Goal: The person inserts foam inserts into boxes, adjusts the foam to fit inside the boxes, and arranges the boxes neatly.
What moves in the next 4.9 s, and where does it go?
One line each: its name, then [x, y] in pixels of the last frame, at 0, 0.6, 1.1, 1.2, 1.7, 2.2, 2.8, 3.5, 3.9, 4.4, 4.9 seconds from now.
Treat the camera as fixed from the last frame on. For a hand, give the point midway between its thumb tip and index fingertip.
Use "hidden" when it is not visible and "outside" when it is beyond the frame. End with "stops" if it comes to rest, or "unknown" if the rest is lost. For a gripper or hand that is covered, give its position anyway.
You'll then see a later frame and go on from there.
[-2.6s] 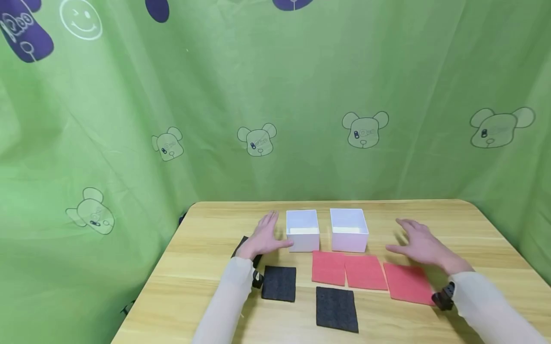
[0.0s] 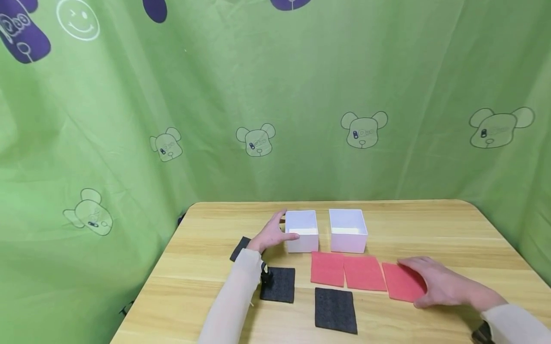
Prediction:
red foam square: [407, 283] [408, 279] [407, 260] [407, 253] [388, 229] [358, 218] [328, 217] [308, 219] [303, 221] stops
right hand: [416, 279] [415, 276] [415, 258] [414, 252] [395, 227] [367, 217] [338, 216] [319, 218] [315, 219] stops

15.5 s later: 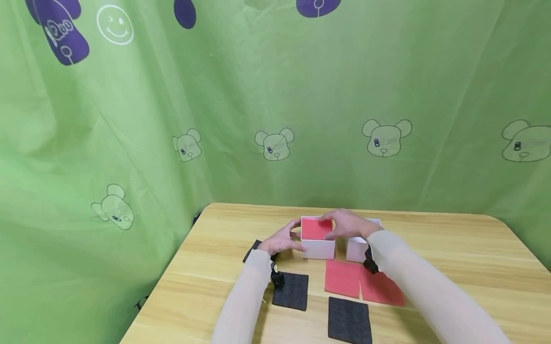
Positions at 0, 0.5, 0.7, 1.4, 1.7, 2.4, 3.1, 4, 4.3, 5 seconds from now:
right hand: [333, 229] [336, 230] [335, 230] [325, 230] [321, 230] [319, 228] [346, 222] [401, 258] [398, 275] [396, 285]

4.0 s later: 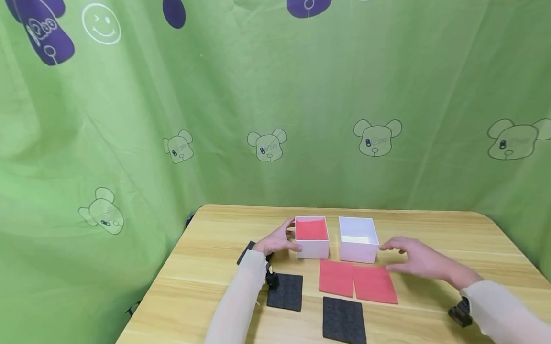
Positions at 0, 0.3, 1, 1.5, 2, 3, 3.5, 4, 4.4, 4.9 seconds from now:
red foam square: [375, 285] [375, 285] [374, 284] [375, 283] [377, 277] [351, 235] [331, 226] [319, 226] [312, 228] [311, 228]
right hand: [393, 256] [391, 273] [388, 283] [385, 280] [387, 272] [363, 233] [342, 224] [332, 223] [327, 226] [325, 228]

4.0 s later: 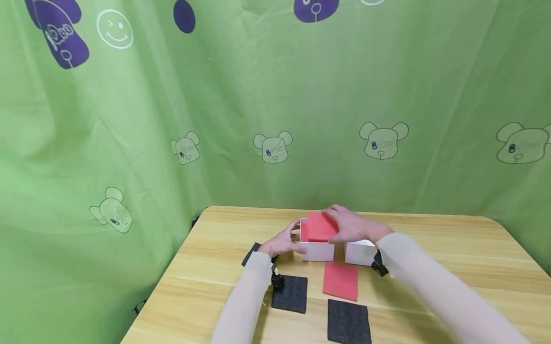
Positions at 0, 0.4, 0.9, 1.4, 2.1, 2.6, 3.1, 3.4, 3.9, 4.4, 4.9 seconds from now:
right hand: [337, 225] [332, 228] [330, 230] [327, 230] [321, 229] [321, 230] [321, 231] [324, 231] [326, 231] [329, 230] [331, 229]

